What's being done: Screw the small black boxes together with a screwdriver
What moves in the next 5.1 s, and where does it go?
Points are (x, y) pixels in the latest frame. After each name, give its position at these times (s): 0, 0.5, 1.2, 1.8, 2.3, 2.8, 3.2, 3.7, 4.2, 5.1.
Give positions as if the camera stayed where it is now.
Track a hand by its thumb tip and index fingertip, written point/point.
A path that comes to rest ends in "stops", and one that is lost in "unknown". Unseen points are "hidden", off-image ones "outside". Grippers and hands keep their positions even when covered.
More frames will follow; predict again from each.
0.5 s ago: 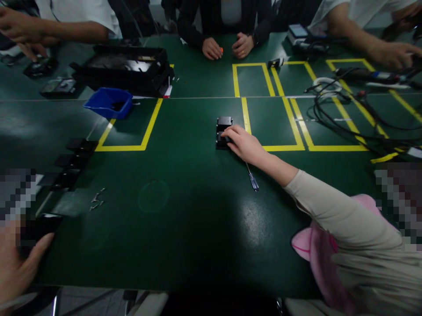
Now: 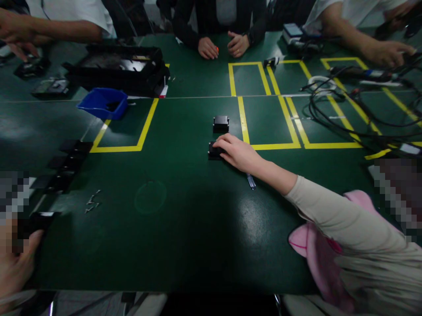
small black box: (216, 150) (218, 181) (225, 196) (227, 196) (229, 195) (230, 176) (230, 170) stops
purple-handled screwdriver: (250, 178) (250, 178) (250, 172) (261, 170) (267, 202) (258, 165) (255, 158) (252, 157) (247, 154) (251, 157)
right hand: (222, 154)/(213, 148) (226, 187)/(215, 182) (249, 176)/(252, 172) (260, 163)/(264, 165) (261, 184)/(267, 188) (251, 146)/(258, 154) (249, 141)/(254, 150) (248, 145)/(252, 154) (242, 154)/(246, 163) (244, 164)/(250, 164)

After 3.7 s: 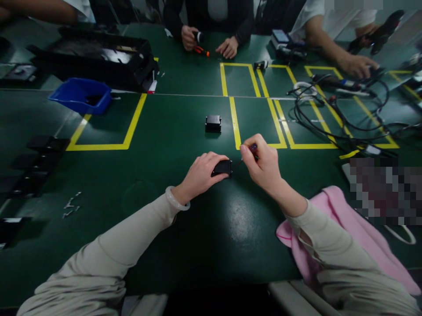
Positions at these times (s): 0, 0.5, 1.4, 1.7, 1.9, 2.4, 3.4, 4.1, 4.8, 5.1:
right hand: (240, 145)/(244, 153) (235, 154)/(238, 162) (236, 163)/(241, 163) (239, 154)/(246, 158) (243, 158)/(242, 158) (245, 162)/(243, 157) (248, 155)/(244, 152) (247, 164)/(243, 166) (248, 162)/(244, 164) (240, 148)/(247, 148)

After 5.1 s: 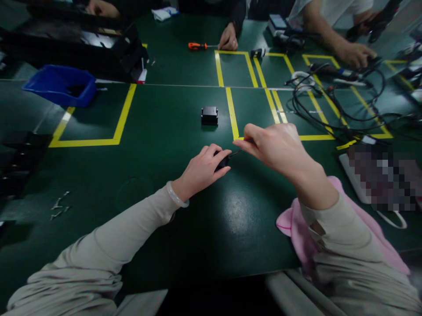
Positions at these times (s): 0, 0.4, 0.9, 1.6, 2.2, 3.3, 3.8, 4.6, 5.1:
small black box: (222, 162) (218, 156) (216, 154) (216, 157) stops
left hand: (227, 168)/(230, 153) (221, 164)/(229, 143) (218, 165)/(220, 146) (221, 167)/(226, 148) (222, 166)/(224, 149) stops
right hand: (238, 141)/(246, 140) (230, 143)/(235, 138) (232, 145)/(238, 144) (235, 149)/(240, 151) (239, 145)/(240, 147) (236, 149)/(236, 151) (238, 147)/(233, 143) (236, 149)/(235, 151) (238, 148)/(233, 146)

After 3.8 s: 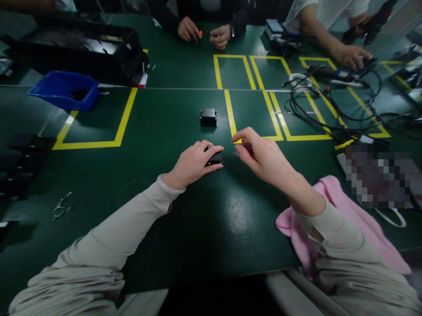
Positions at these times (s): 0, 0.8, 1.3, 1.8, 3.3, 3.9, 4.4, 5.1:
right hand: (236, 148)/(231, 143) (234, 149)/(234, 151) (236, 148)/(231, 146) (234, 149)/(234, 151) stops

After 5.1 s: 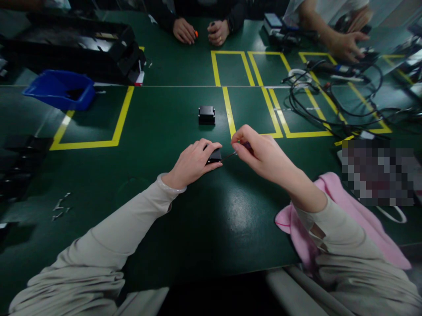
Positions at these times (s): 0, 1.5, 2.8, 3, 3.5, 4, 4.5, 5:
purple-handled screwdriver: (235, 153) (245, 156) stops
right hand: (233, 146)/(233, 148) (247, 146)/(248, 151) (247, 149)/(250, 156) (249, 148)/(251, 156) (249, 149)/(253, 158) (248, 150)/(252, 154) stops

